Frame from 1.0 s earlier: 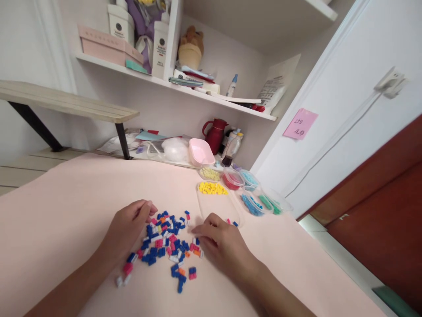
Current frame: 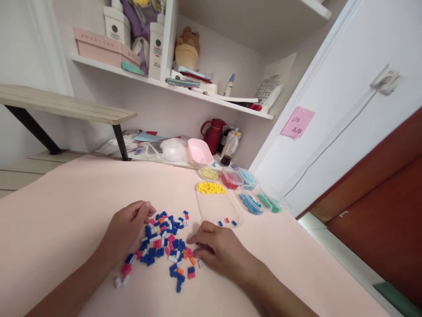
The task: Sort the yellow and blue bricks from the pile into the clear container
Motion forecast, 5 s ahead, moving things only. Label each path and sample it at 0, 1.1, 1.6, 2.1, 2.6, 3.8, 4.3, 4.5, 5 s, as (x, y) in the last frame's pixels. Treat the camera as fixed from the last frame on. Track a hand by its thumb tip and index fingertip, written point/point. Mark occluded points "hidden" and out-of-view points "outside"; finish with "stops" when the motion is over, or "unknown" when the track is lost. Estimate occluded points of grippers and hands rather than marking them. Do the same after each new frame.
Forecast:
pink brick: (227, 220) (220, 216) (221, 216) (222, 216) (222, 216) (223, 216) (208, 230) (201, 241) (201, 241)
right hand: (196, 253)/(187, 246) (227, 220)/(219, 219) (223, 217)/(215, 216) (188, 279)/(180, 276) (235, 209)/(229, 206) (230, 219)/(222, 220) (216, 225)/(209, 224) (227, 213)/(219, 210) (231, 219)/(225, 219)

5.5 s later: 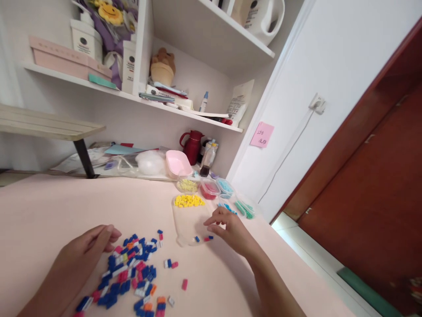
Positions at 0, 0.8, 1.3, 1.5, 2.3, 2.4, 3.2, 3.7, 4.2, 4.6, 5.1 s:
dark blue brick: (169, 262) (169, 262) (169, 262) (169, 262) (169, 262) (169, 262) (170, 264) (181, 249) (205, 240) stops
pink brick: (206, 239) (207, 239) (206, 234) (205, 232) (203, 225) (199, 230) (178, 279) stops
right hand: (209, 228)/(204, 227) (211, 248)/(206, 241) (206, 236)/(200, 232) (205, 237)/(200, 232) (205, 227)/(201, 229) (201, 232)/(197, 234) (172, 268)/(164, 261) (184, 249)/(182, 249) (208, 221)/(204, 225) (176, 280)/(167, 279) outside

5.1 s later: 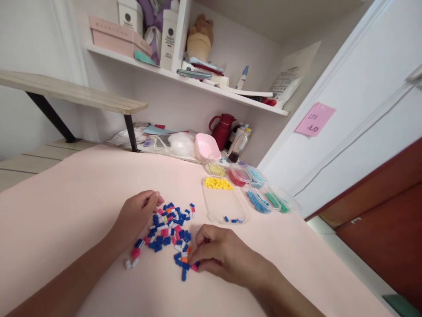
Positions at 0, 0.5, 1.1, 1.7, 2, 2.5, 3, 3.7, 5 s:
dark blue brick: (196, 263) (207, 250) (226, 218) hidden hidden hidden hidden hidden hidden
dark blue brick: hidden (180, 262) (180, 262) (185, 276) (194, 271) (209, 242) (232, 213) stops
dark blue brick: (184, 276) (184, 276) (184, 276) (184, 276) (184, 276) (184, 276) (184, 276) (185, 278) (235, 204)
dark blue brick: hidden (178, 255) (178, 255) (173, 264) (170, 266) stops
right hand: (198, 273)/(186, 270) (206, 258)/(207, 250) (227, 218)/(219, 217) (178, 297)/(175, 275) (193, 284)/(192, 265) (211, 245)/(210, 239) (240, 204)/(234, 200) (184, 287)/(180, 273) (241, 205)/(238, 207)

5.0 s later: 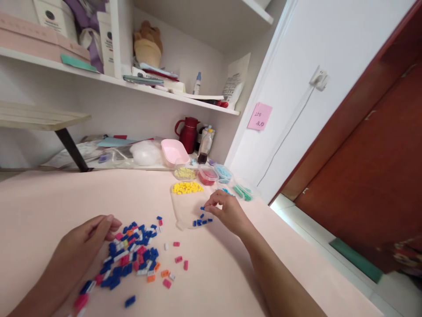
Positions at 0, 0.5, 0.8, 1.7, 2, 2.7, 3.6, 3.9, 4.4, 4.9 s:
dark blue brick: (202, 208) (202, 218) (202, 218) hidden hidden hidden hidden hidden hidden hidden
dark blue brick: (130, 301) (130, 301) (130, 304) (200, 218) hidden hidden hidden hidden hidden hidden
dark blue brick: hidden hidden hidden hidden (152, 256) (154, 257) (198, 219) hidden hidden hidden
right hand: (208, 207)/(205, 210) (201, 214)/(194, 213) (136, 309)/(128, 294) (203, 210)/(196, 208) (173, 252)/(158, 251) (162, 257)/(149, 256) (202, 209)/(195, 208) (175, 242)/(162, 243) (153, 272)/(146, 264) (164, 259)/(156, 261)

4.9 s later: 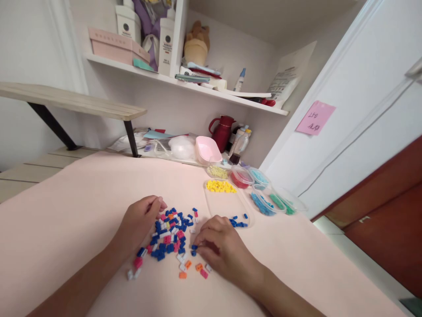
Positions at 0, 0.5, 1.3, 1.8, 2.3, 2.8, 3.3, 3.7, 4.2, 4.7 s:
dark blue brick: (194, 247) (237, 215) hidden hidden hidden hidden hidden hidden hidden hidden
dark blue brick: (193, 253) (193, 253) (196, 245) (237, 216) hidden hidden hidden hidden hidden hidden
dark blue brick: hidden hidden hidden (192, 257) (192, 257) (217, 226) (229, 224) hidden hidden hidden
dark blue brick: hidden (141, 252) (141, 252) (141, 252) (141, 252) (141, 252) (141, 252) (141, 252) (157, 248) (211, 220)
left hand: (163, 200)/(165, 211) (162, 198)/(164, 209) (163, 200)/(166, 211) (161, 197)/(164, 208) (162, 199)/(165, 209) (162, 198)/(164, 209) (148, 194)/(156, 203) (148, 194)/(155, 204) (152, 195)/(158, 206) (154, 194)/(158, 204)
right hand: (202, 247)/(195, 247) (243, 212)/(236, 213) (197, 249)/(193, 244) (242, 211)/(240, 216) (201, 250)/(195, 244) (220, 228)/(216, 228) (233, 220)/(220, 219) (158, 255)/(142, 247) (162, 249)/(154, 250) (215, 218)/(213, 223)

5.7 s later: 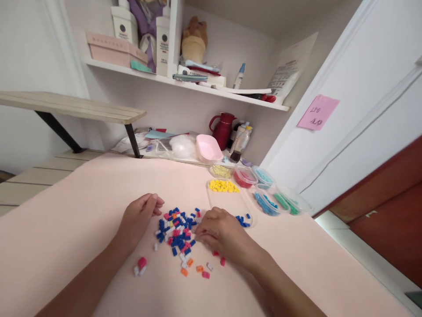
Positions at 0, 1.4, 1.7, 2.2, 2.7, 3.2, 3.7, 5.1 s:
dark blue brick: hidden hidden hidden (195, 246) (202, 251) (200, 254) (203, 252) (198, 255)
right hand: (199, 237)/(195, 239) (214, 220)/(202, 222) (195, 241)/(175, 246) (206, 239)/(192, 242) (212, 252)/(199, 251) (207, 252)/(200, 256) (209, 250)/(203, 250) (200, 254)/(193, 262)

